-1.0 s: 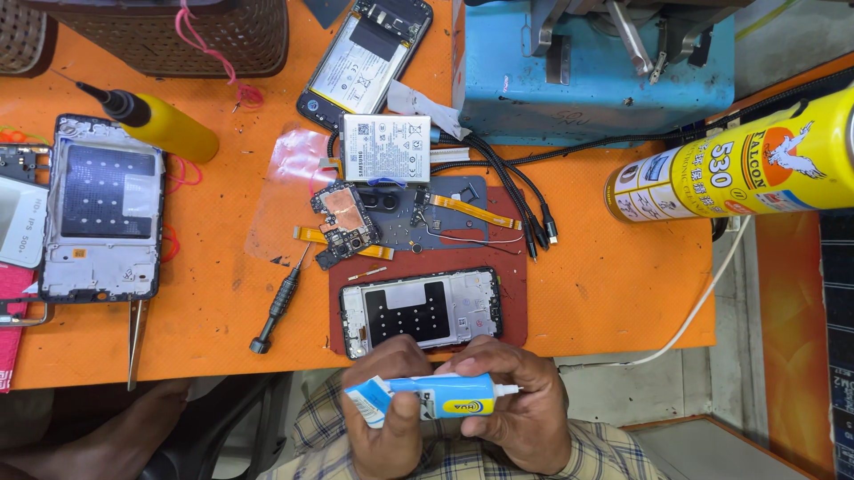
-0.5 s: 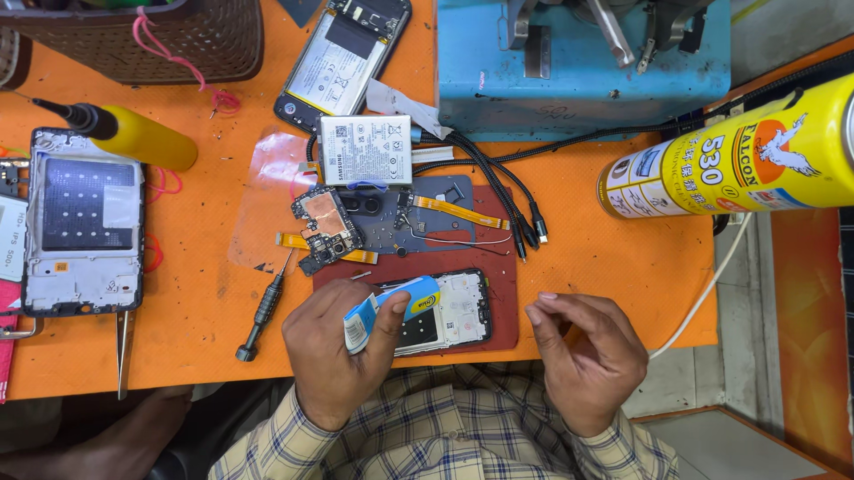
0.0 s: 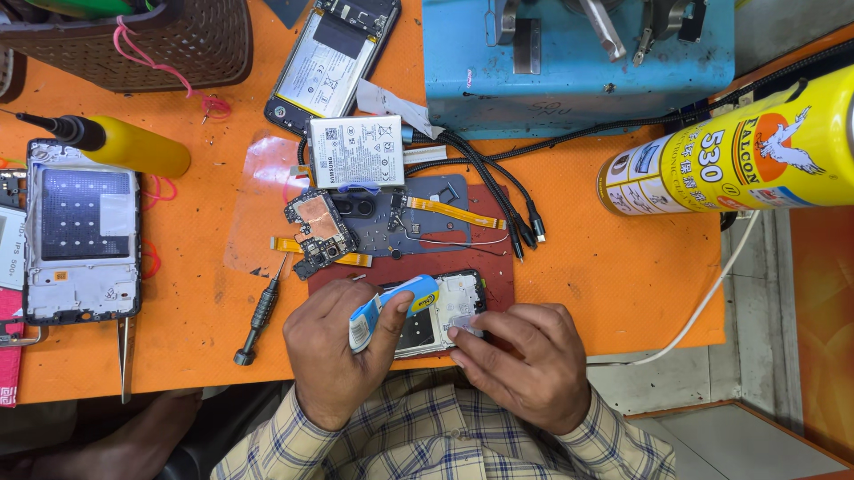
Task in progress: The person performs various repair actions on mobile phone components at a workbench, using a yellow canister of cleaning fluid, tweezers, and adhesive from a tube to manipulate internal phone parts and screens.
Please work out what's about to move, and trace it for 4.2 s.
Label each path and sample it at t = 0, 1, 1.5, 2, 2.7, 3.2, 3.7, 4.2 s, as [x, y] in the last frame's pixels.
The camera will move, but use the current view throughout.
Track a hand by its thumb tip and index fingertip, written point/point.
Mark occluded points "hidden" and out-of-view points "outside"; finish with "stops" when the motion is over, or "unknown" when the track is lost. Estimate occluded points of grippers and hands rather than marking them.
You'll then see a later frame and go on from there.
blue adhesive tube: [396, 308] [588, 307] [582, 296] [574, 286] stops
small thin flex strip: [358, 277] [358, 277] [365, 275] [416, 324] [452, 337] [439, 295] [443, 277] [446, 275]
left hand: [407, 293]/[380, 304] [372, 348]/[359, 332] [337, 291]/[332, 274] [366, 346]/[368, 331] [391, 387]/[393, 357] [392, 343]/[404, 308] [401, 311]/[413, 277] [403, 309]/[419, 275]
right hand: [460, 354]/[459, 329] [600, 303]/[599, 280] [598, 287]/[612, 274] [531, 343]/[524, 330] [470, 340]/[463, 333] [470, 319]/[468, 303] [457, 329]/[451, 303] [455, 318]/[445, 283]

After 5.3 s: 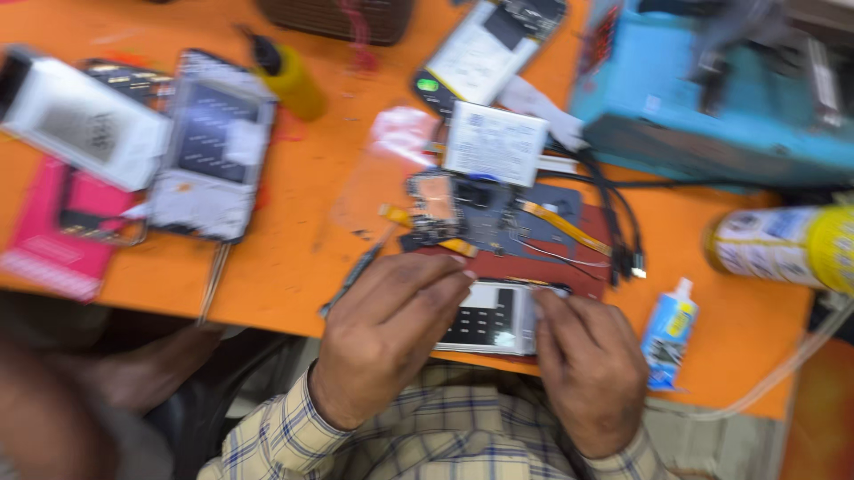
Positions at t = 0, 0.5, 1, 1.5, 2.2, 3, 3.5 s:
metal tweezers: [215, 280] [206, 281] [161, 331] [434, 388] [478, 360] [477, 362] [303, 322]
left hand: [448, 311]/[461, 279] [203, 309]/[176, 292] [203, 317]/[183, 311] [494, 340]/[493, 319] [518, 323]/[526, 297] [523, 324]/[524, 302] [297, 289]/[311, 263]
right hand: [539, 322]/[539, 293] [536, 315]/[536, 288] [544, 318]/[551, 296] [543, 327]/[553, 305] [539, 325]/[548, 294] [543, 330]/[557, 299] [526, 364]/[581, 265]

